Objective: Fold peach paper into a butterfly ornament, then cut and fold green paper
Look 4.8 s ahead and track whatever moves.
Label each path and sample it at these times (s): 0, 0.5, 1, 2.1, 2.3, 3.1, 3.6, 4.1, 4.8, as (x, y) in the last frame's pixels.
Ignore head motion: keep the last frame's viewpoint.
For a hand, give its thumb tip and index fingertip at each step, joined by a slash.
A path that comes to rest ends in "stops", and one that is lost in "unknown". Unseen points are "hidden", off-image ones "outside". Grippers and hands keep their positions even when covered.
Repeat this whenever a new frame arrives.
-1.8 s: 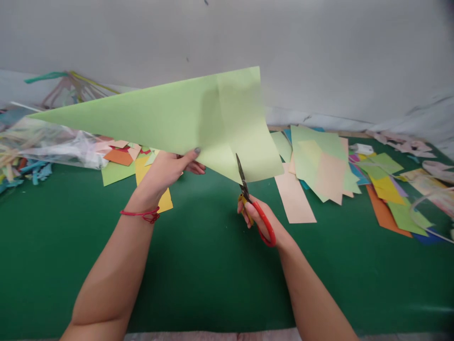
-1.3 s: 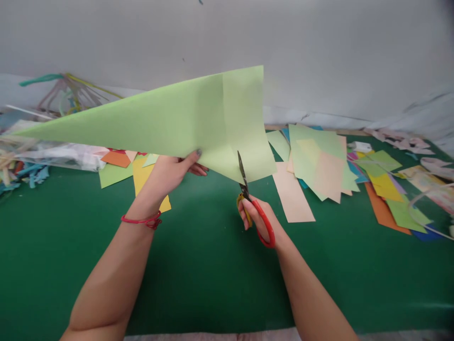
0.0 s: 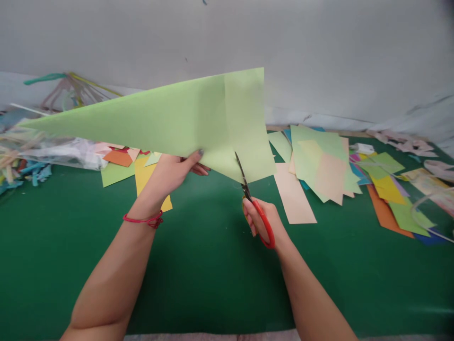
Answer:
light green folded paper sheet: (189, 119) (189, 120) (189, 122) (193, 123) (193, 127) (195, 126) (193, 131) stops
left hand: (202, 152)/(205, 173) (202, 152)/(205, 173) (202, 152)/(204, 172) (206, 154)/(207, 174) (210, 156)/(209, 173) stops
right hand: (243, 200)/(248, 216) (242, 200)/(249, 217) (241, 201)/(247, 218) (241, 204)/(238, 208) (239, 204)/(237, 206) (244, 201)/(240, 211) (243, 201)/(241, 211) (242, 201)/(243, 214) (241, 201)/(248, 216)

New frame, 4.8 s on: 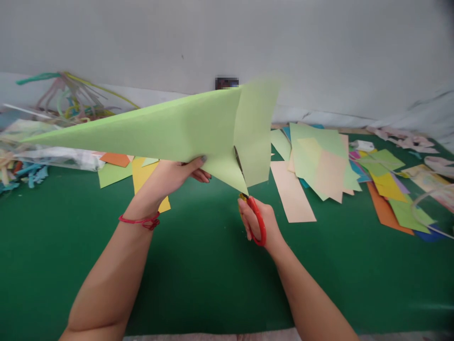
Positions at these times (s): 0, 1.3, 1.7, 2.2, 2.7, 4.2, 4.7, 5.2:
light green folded paper sheet: (188, 129) (200, 149) (202, 137) (202, 136) (200, 137) (208, 145) (210, 147) (211, 148)
red and yellow handled scissors: (247, 196) (257, 194) (256, 194) (258, 195) (257, 195) hidden (260, 194) (260, 193)
left hand: (208, 157)/(205, 174) (220, 169)/(216, 184) (220, 171)/(216, 185) (221, 171)/(218, 186) (220, 169)/(217, 185) (223, 178)/(218, 196) (225, 180)/(221, 196) (226, 181)/(221, 197)
right hand: (238, 201)/(246, 216) (242, 200)/(240, 205) (241, 202)/(239, 205) (243, 202)/(242, 209) (244, 205)/(244, 211) unknown

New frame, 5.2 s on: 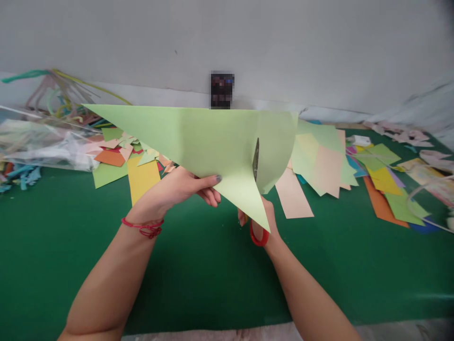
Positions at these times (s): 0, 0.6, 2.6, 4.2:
light green folded paper sheet: (207, 146) (208, 146) (206, 148) (217, 159)
red and yellow handled scissors: (258, 191) (258, 190) (255, 225) (260, 186)
left hand: (224, 179)/(219, 196) (223, 180)/(220, 194) (219, 174)/(215, 194) (223, 182)/(214, 206)

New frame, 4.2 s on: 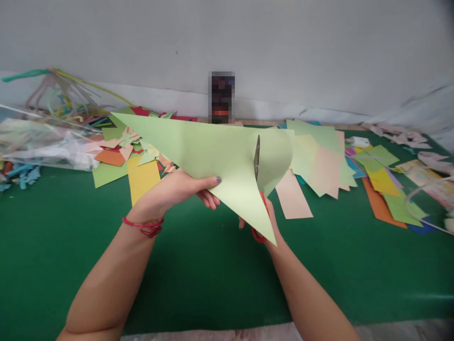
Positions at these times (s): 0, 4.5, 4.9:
light green folded paper sheet: (216, 159) (227, 170) (226, 171)
light green paper strip: hidden (273, 153) (265, 185)
left hand: (222, 182)/(214, 206) (232, 193)/(224, 209) (233, 194)/(226, 205)
right hand: (248, 197)/(246, 205) (251, 193)/(249, 203) (254, 189)/(252, 199)

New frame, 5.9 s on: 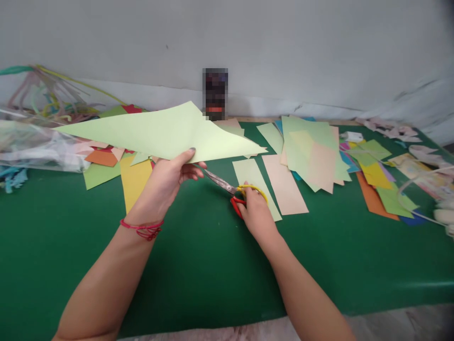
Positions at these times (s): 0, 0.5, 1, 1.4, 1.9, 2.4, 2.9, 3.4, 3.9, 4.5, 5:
light green folded paper sheet: (177, 133) (179, 133) (179, 134) (179, 133) (179, 133) (183, 137) (212, 156) (234, 165) (236, 163) (224, 177) (230, 177)
red and yellow handled scissors: (235, 191) (260, 186) (251, 189) (254, 187) (267, 183) (269, 181) (284, 194) stops
light green paper strip: (252, 180) (279, 178) (257, 177) (267, 180) (277, 190) (288, 215) stops
peach paper strip: (285, 185) (308, 190) (296, 194) stops
left hand: (198, 151)/(199, 159) (199, 153)/(200, 160) (199, 152)/(200, 161) (198, 152)/(200, 161) (199, 153)/(200, 161) (202, 155)/(204, 165) (228, 171)/(231, 183) (234, 176)/(234, 194) (230, 176)/(231, 195) (227, 197)/(233, 210) (229, 196)/(233, 209)
right hand: (240, 201)/(242, 188) (261, 194)/(265, 184) (256, 199)/(254, 191) (257, 196)/(258, 185) (268, 192)/(270, 185) (273, 185)/(276, 179) (252, 183)/(246, 199) (254, 180)/(257, 201) (253, 179)/(252, 198) (232, 187)/(236, 205) (230, 190)/(238, 210)

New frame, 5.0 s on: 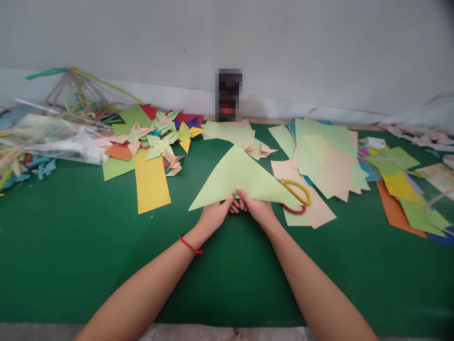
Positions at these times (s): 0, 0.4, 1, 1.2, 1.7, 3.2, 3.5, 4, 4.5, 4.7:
light green folded paper sheet: (238, 177) (249, 172) (253, 165) (254, 163) (229, 176) (225, 175) (235, 171) (247, 163) (252, 161) (252, 162)
left hand: (236, 196)/(239, 209) (218, 179)/(225, 192) (204, 173)/(209, 169) (212, 175)/(221, 181) (235, 193)/(238, 209) (233, 192)/(237, 210) (223, 183)/(228, 200) (202, 175)/(205, 171) (213, 180)/(214, 168) (214, 180)/(216, 172)
right hand: (237, 190)/(245, 210) (246, 184)/(250, 207) (262, 177)/(261, 193) (264, 176)/(262, 190) (241, 189)/(243, 209) (246, 184)/(246, 200) (250, 183)/(253, 200) (264, 176)/(263, 195) (269, 174)/(266, 193) (268, 174)/(267, 193)

